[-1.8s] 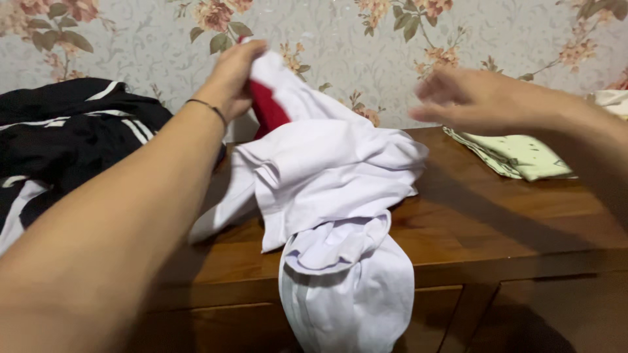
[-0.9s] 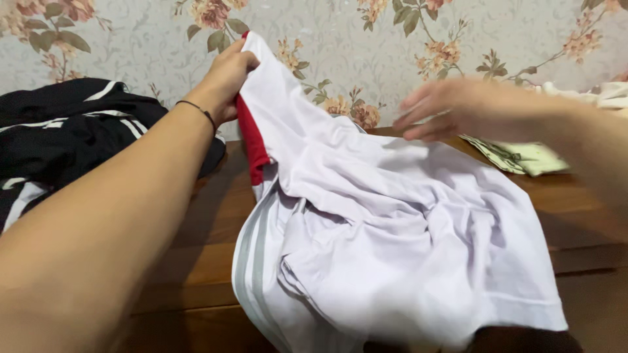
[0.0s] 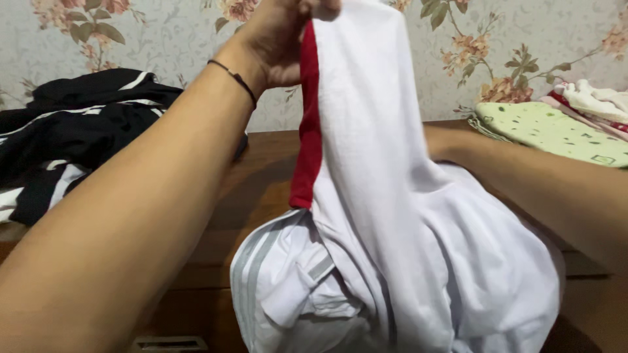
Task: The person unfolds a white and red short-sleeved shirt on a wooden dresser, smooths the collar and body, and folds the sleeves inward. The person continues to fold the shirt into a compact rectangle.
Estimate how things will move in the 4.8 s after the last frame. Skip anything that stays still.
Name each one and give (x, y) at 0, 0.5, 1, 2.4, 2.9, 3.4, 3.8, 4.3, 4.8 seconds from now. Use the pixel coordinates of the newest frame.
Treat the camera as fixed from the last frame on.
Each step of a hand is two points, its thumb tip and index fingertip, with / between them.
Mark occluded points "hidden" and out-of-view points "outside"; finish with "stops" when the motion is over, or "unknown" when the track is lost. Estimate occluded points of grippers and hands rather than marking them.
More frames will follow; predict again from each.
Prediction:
white and red shirt: (402, 211) (391, 214) (411, 185) (418, 227) (418, 223) (416, 222) (413, 227) (413, 222) (406, 227)
left hand: outside/(316, 9) (261, 114)/(260, 128) (273, 15)/(285, 26) (340, 114)/(346, 121) (300, 119)/(289, 136) (287, 97)/(291, 115) (247, 176)/(227, 171) (266, 72)/(269, 83) (284, 166)/(292, 168)
right hand: (381, 161)/(377, 145) (459, 111)/(470, 109) (497, 57)/(511, 52) (404, 103)/(398, 110) (397, 108)/(397, 114) (397, 112)/(401, 115) (404, 114)/(406, 118) (352, 98)/(371, 66) (338, 104)/(339, 109)

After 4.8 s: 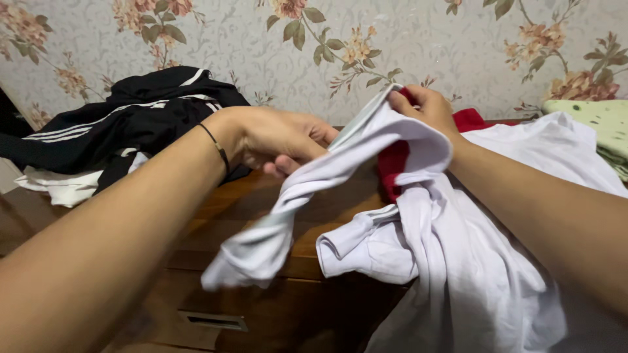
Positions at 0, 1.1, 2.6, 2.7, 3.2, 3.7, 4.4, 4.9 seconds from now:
white and red shirt: (461, 235) (468, 231) (422, 223) (417, 221) (420, 230) (427, 236) (425, 232) (431, 235)
left hand: (336, 162)/(342, 165) (165, 96)/(135, 91) (365, 118)/(357, 118) (343, 113)/(338, 116) (383, 126)/(376, 108) (380, 138)/(380, 126) (371, 106)/(374, 100) (396, 103)/(384, 107)
right hand: (393, 99)/(392, 105) (422, 145)/(421, 132) (490, 125)/(490, 135) (495, 123)/(485, 133) (507, 107)/(492, 117) (450, 120)/(449, 90) (452, 115)/(460, 108) (469, 136)/(462, 124)

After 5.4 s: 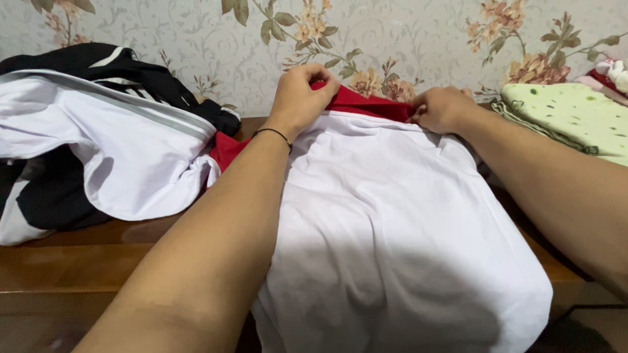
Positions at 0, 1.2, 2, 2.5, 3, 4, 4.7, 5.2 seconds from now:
left hand: (335, 79)/(331, 82) (349, 113)/(342, 105) (330, 82)/(326, 77) (316, 72)/(313, 70) (288, 69)/(293, 68) (321, 26)/(335, 47) (381, 65)/(394, 49) (397, 73)/(386, 70)
right hand: (417, 116)/(410, 110) (434, 89)/(432, 97) (420, 86)/(422, 78) (423, 76)/(428, 71) (403, 88)/(396, 98) (410, 73)/(405, 82) (425, 102)/(421, 110) (447, 122)/(450, 126)

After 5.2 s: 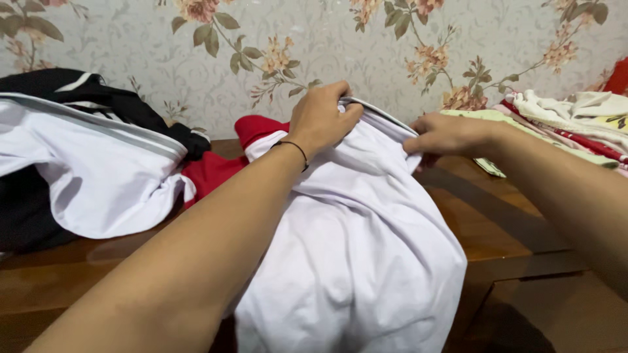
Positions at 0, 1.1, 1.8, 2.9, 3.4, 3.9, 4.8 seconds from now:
white and red shirt: (343, 226) (395, 200) (376, 218) (370, 224) (397, 225) (369, 235) (367, 234)
left hand: (357, 104)/(348, 101) (306, 70)/(294, 66) (297, 136)/(295, 129) (257, 106)/(269, 132) (300, 155)/(291, 149) (262, 150)/(257, 147) (294, 157)/(280, 146)
right hand: (403, 147)/(407, 150) (448, 122)/(438, 142) (518, 105)/(515, 117) (385, 118)/(381, 117) (458, 106)/(453, 98) (373, 143)/(378, 142) (381, 118)/(377, 106)

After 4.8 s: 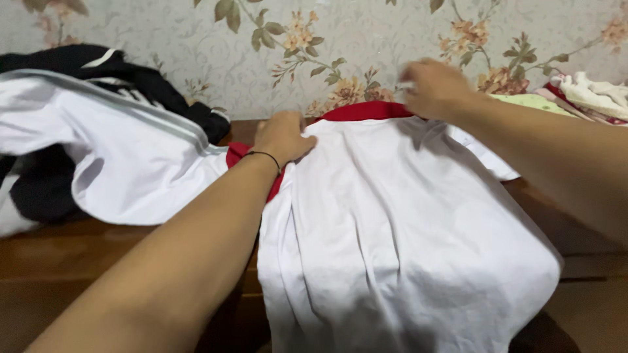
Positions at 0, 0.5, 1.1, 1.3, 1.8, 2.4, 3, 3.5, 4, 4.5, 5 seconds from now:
white and red shirt: (388, 221) (390, 219) (374, 221) (365, 216) (361, 216) (351, 215) (352, 215) (364, 226) (366, 227) (373, 223) (370, 220)
left hand: (314, 140)/(300, 129) (331, 149)/(310, 131) (305, 142)/(282, 126) (277, 145)/(272, 131) (250, 191)/(218, 190) (213, 158)/(211, 169) (203, 167)/(224, 165) (215, 184)/(211, 178) (323, 159)/(296, 151) (326, 145)/(298, 150) (327, 134)/(303, 120)
right hand: (407, 99)/(402, 87) (356, 139)/(383, 125) (387, 148)/(410, 130) (400, 140)/(403, 123) (449, 152)/(463, 168) (491, 144)/(484, 157) (537, 145)/(538, 137) (563, 191)/(564, 194) (395, 163)/(411, 152) (400, 144)/(422, 142) (396, 129)/(415, 119)

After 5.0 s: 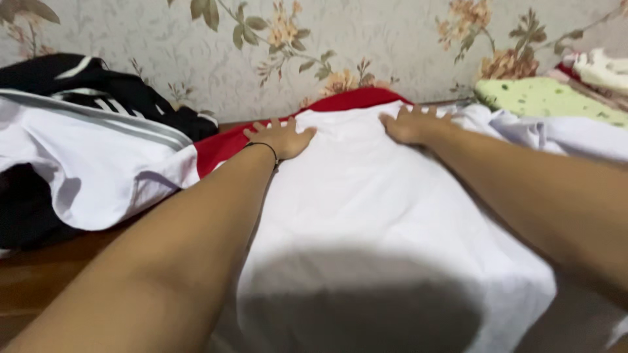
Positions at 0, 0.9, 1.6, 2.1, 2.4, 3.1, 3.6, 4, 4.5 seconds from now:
white and red shirt: (363, 216) (370, 219) (361, 227) (363, 222) (339, 217) (303, 220) (297, 225) (324, 212) (330, 233)
left hand: (311, 131)/(286, 118) (325, 137)/(306, 123) (319, 144)/(302, 122) (314, 141)/(299, 122) (197, 98)/(189, 84) outside (9, 82)/(18, 51) (302, 352)/(316, 316) (199, 180)/(191, 181)
right hand: (383, 120)/(402, 108) (361, 132)/(374, 134) (359, 140)/(373, 130) (344, 142)/(350, 119) (341, 134)/(346, 121) (223, 173)/(236, 152) (238, 134)/(241, 145) (234, 140)/(259, 151) (257, 118)/(259, 131)

